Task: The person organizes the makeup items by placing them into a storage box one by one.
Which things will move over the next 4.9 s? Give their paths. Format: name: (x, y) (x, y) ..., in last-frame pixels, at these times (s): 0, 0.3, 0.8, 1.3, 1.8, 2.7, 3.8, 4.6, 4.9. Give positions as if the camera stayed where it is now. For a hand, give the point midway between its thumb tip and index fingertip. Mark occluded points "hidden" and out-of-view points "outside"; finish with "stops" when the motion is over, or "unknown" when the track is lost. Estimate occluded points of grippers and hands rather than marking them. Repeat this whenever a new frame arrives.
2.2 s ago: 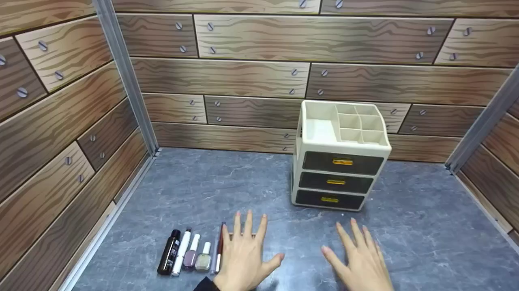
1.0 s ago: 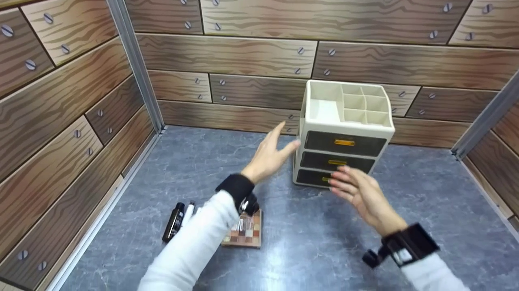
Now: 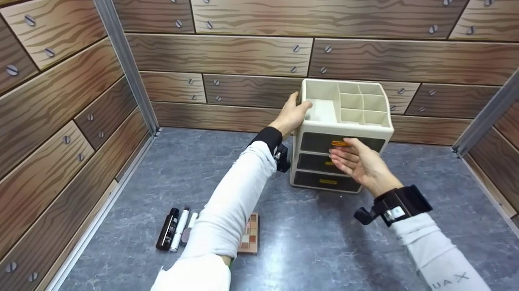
translucent gray drawer with gold handle: (341, 143) (341, 143) (342, 146) (343, 153) (344, 159) (346, 164) stops
left hand: (310, 103) (313, 103) (313, 102) (313, 103) (313, 104) (312, 104) (264, 142) (199, 199) (183, 215)
right hand: (346, 147) (345, 146) (347, 152) (350, 163) (348, 175) (351, 186) stops

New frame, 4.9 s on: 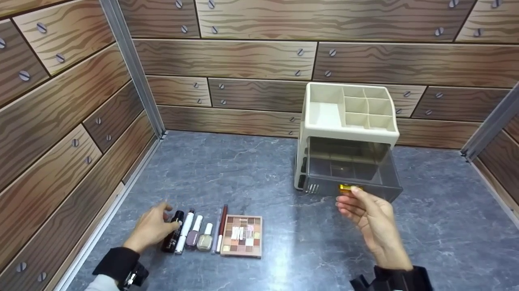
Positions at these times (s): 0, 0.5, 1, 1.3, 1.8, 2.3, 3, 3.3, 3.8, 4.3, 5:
dark brown bottle with black cap: (173, 232) (173, 234) (172, 228) (183, 222) (212, 206) (251, 186) (279, 169) (292, 162) (313, 154) (326, 150) (338, 155)
left hand: (187, 218) (190, 227) (189, 222) (198, 214) (225, 199) (261, 180) (290, 165) (301, 159) (320, 152) (333, 147) (345, 154)

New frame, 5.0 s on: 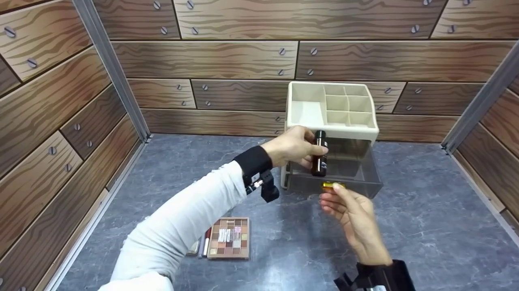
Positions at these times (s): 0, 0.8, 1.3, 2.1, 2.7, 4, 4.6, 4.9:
dark brown bottle with black cap: (319, 154) (329, 160) (331, 162) (356, 167) stops
left hand: (327, 152) (340, 166) (340, 167) (339, 160) (314, 145) (209, 196) (192, 213) (192, 219)

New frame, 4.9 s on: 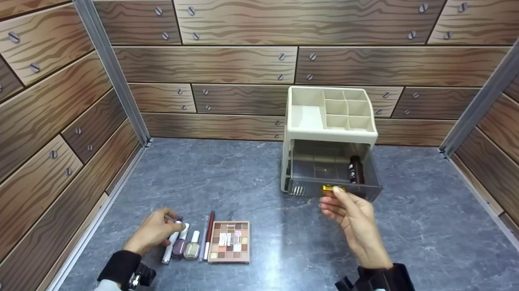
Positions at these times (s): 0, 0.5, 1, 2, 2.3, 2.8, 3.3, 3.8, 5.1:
white makeup tube with dark tip: (171, 242) (171, 242) (172, 241) (172, 235) (178, 228) (196, 218) (214, 204) (238, 193) (294, 165)
left hand: (192, 223) (194, 231) (183, 237) (183, 233) (190, 225) (207, 214) (225, 202) (248, 191) (302, 166)

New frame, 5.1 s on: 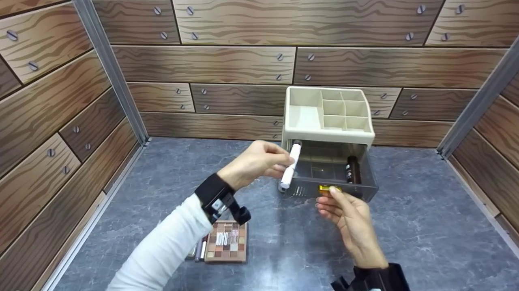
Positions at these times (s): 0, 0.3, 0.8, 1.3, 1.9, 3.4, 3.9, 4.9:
white makeup tube with dark tip: (290, 165) (300, 165) (312, 163) (319, 161) (329, 165) (337, 170) stops
left hand: (299, 166) (308, 165) (321, 165) (325, 162) (335, 168) (295, 154) (257, 160) (199, 210)

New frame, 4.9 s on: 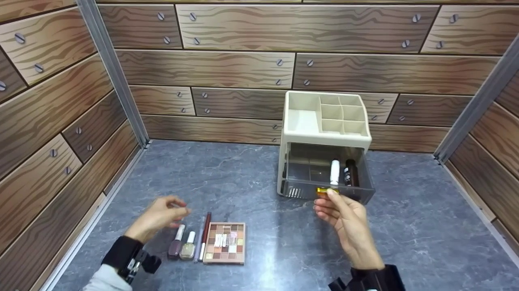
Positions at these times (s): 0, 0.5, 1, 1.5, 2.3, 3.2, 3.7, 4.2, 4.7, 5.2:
purple nail polish bottle with white cap: (175, 245) (175, 245) (175, 244) (174, 242) (182, 224) (202, 198) (230, 184) (246, 179) (262, 170) (278, 164)
left hand: (198, 211) (193, 232) (188, 238) (187, 237) (199, 216) (216, 192) (244, 180) (261, 174) (274, 165) (290, 158)

